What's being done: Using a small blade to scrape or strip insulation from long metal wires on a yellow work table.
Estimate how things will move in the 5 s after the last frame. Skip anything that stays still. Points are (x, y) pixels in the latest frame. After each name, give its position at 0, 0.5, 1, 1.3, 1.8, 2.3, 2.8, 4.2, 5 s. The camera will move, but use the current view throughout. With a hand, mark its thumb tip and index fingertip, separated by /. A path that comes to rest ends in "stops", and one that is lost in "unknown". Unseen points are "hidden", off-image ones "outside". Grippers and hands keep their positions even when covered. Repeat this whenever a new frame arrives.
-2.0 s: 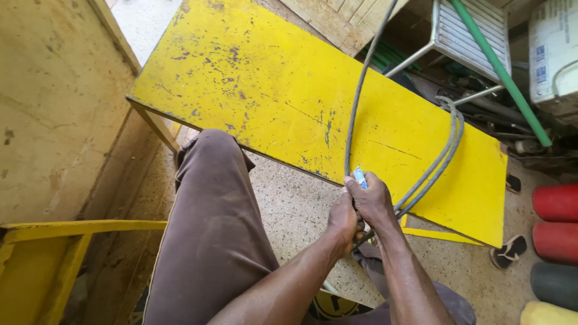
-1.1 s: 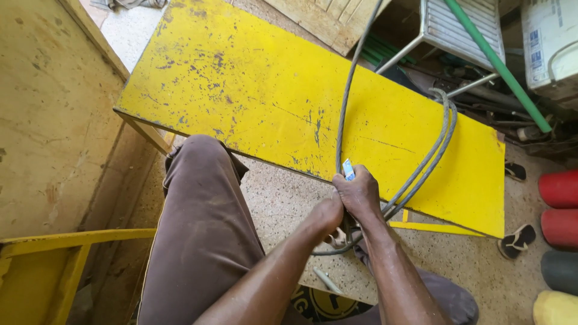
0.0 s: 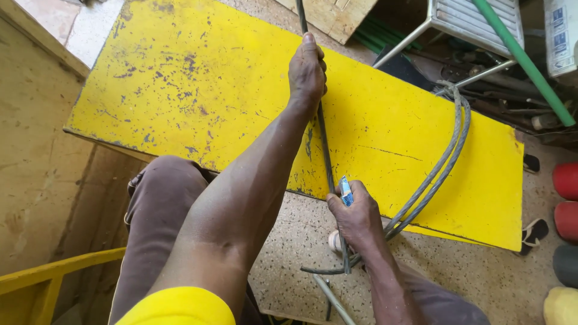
small blade with blue and white wrapper: (346, 190) (340, 178) (337, 169) (336, 169) (338, 162) (342, 169) (345, 180) (340, 166) (340, 169)
left hand: (307, 35)/(322, 57) (306, 36)/(318, 59) (306, 38)/(319, 58) (312, 38)/(322, 55) (308, 31)/(319, 48) (307, 31)/(316, 46) (307, 35)/(315, 45) (305, 35)/(316, 41) (304, 36)/(313, 53)
right hand: (329, 195)/(336, 195) (344, 178)/(344, 189) (339, 167)/(344, 183) (340, 167)/(342, 179) (340, 162)/(345, 167) (343, 170)/(349, 174) (347, 181)/(352, 189) (342, 166)/(347, 177) (343, 169)/(347, 179)

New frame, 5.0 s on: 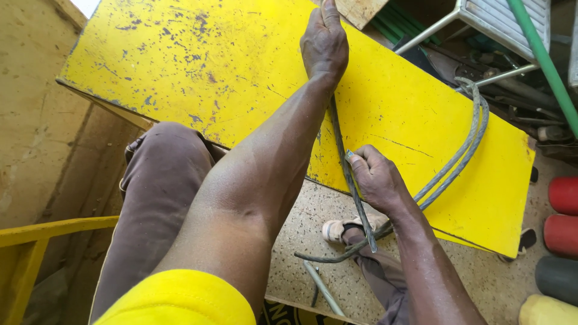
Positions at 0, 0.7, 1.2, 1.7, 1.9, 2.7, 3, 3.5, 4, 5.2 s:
small blade with blue and white wrapper: (349, 155) (353, 171) (354, 176) (362, 198) (364, 206) (362, 227) (389, 249) (431, 283) (463, 292) outside
long dark grey insulated cable: (327, 43) (329, 46) (331, 47) (331, 48) (332, 47) (329, 46) (328, 46) (311, 37) (401, 113) hidden
left hand: (328, 4)/(334, 27) (330, 6)/(336, 20) (334, 8)/(339, 17) (334, 8)/(336, 15) (338, 10)/(338, 5) (330, 13)/(337, 22) (329, 3)/(333, 15) (319, 9)/(329, 11) (437, 95)/(419, 100) unknown
right hand: (352, 156)/(354, 167) (354, 174)/(357, 182) (355, 179)/(360, 187) (362, 205)/(371, 208) (366, 213)/(371, 217) (363, 234)/(364, 223) (360, 280)/(366, 289) (431, 290)/(418, 283) (463, 301)/(447, 293) outside

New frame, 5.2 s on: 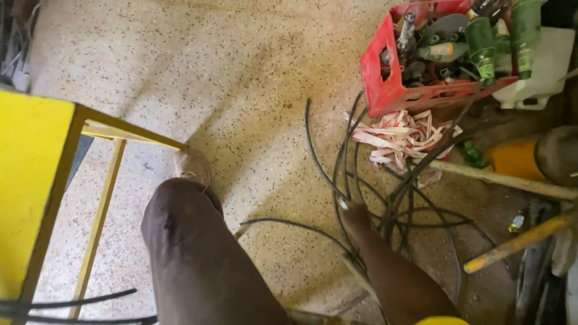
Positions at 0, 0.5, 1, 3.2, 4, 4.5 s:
small blade with blue and white wrapper: (343, 204) (341, 223) (341, 209) (290, 153) hidden hidden
long dark grey insulated cable: hidden hidden hidden (300, 169) hidden outside
right hand: (345, 210)/(347, 211) (345, 228)/(346, 229) (338, 214)/(356, 204) (280, 158)/(286, 161) unknown

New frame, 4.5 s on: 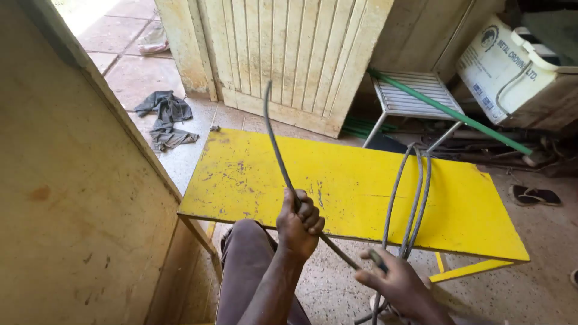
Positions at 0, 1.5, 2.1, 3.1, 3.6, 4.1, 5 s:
small blade with blue and white wrapper: hidden (331, 175) (328, 171) (327, 171) (327, 172) (327, 176) (332, 188)
long dark grey insulated cable: (312, 226) (349, 256) (352, 253) (356, 262) (358, 263) (358, 264) (355, 268)
left hand: (286, 189)/(305, 198) (334, 232)/(353, 243) (336, 228)/(355, 235) (337, 227)/(353, 233) (337, 227)/(351, 233) stops
right hand: (355, 271)/(359, 255) (331, 174)/(331, 183) (326, 169)/(330, 179) (324, 170)/(330, 179) (324, 170)/(331, 181) (326, 176)/(332, 185) (331, 187)/(339, 196)

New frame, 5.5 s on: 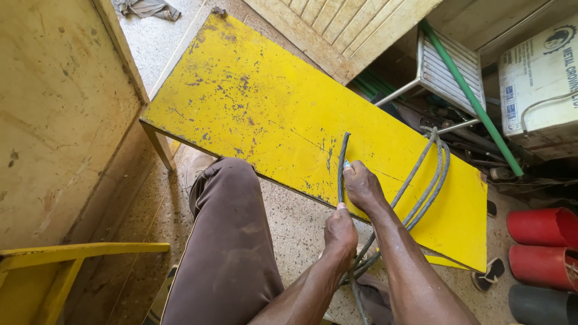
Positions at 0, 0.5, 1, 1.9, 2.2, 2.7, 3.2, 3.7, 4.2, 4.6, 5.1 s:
small blade with blue and white wrapper: (347, 165) (346, 179) (346, 184) (344, 184) (339, 180) (337, 160) (329, 135) (333, 143) (338, 159) (343, 174) (346, 193)
long dark grey insulated cable: (347, 253) (344, 255) (343, 253) (346, 253) (349, 247) (351, 229) (344, 205) stops
left hand: (339, 203)/(351, 217) (342, 208)/(350, 222) (340, 205)/(352, 225) (335, 200)/(346, 228) (341, 223)/(350, 231) (350, 232)/(366, 247) (347, 210)/(356, 220) (347, 209)/(356, 220) (347, 210)/(359, 223) (345, 213)/(358, 224) (349, 216)/(360, 227)
right hand: (348, 165)/(350, 178) (346, 183)/(345, 190) (348, 190)/(346, 196) (345, 187)/(344, 194) (341, 180)/(342, 190) (338, 159)/(341, 171) (328, 135)/(332, 146) (331, 143)/(333, 154) (339, 160)/(345, 169) (341, 176)/(349, 185) (346, 194)/(348, 201)

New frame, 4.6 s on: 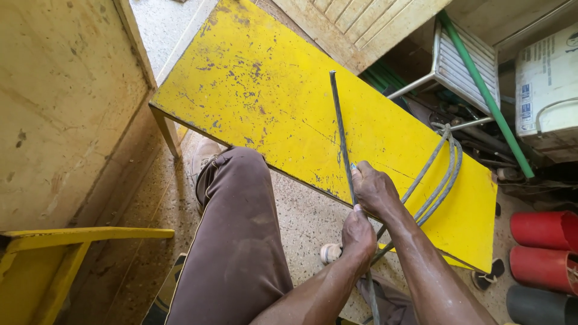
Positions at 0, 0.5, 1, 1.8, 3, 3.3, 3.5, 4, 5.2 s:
small blade with blue and white wrapper: (354, 168) (357, 187) (360, 166) (366, 146) (370, 183) (372, 190) (372, 184) (380, 162) (379, 190)
long dark grey insulated cable: (354, 199) (353, 198) (357, 180) (360, 151) (367, 147) (367, 153) (369, 145) (379, 134) (378, 144)
left hand: (355, 207)/(367, 219) (359, 211)/(370, 222) (363, 227)/(381, 245) (370, 223)/(375, 232) (365, 221)/(371, 232) (370, 223)/(379, 238) (370, 222)/(378, 235) (366, 242)/(370, 255) (366, 242)/(372, 259)
right hand: (352, 169)/(359, 179) (357, 189)/(358, 196) (360, 166)/(361, 175) (362, 144)/(366, 155) (370, 185)/(376, 198) (372, 194)/(371, 202) (373, 188)/(370, 195) (381, 161)/(382, 175) (380, 190)/(383, 205)

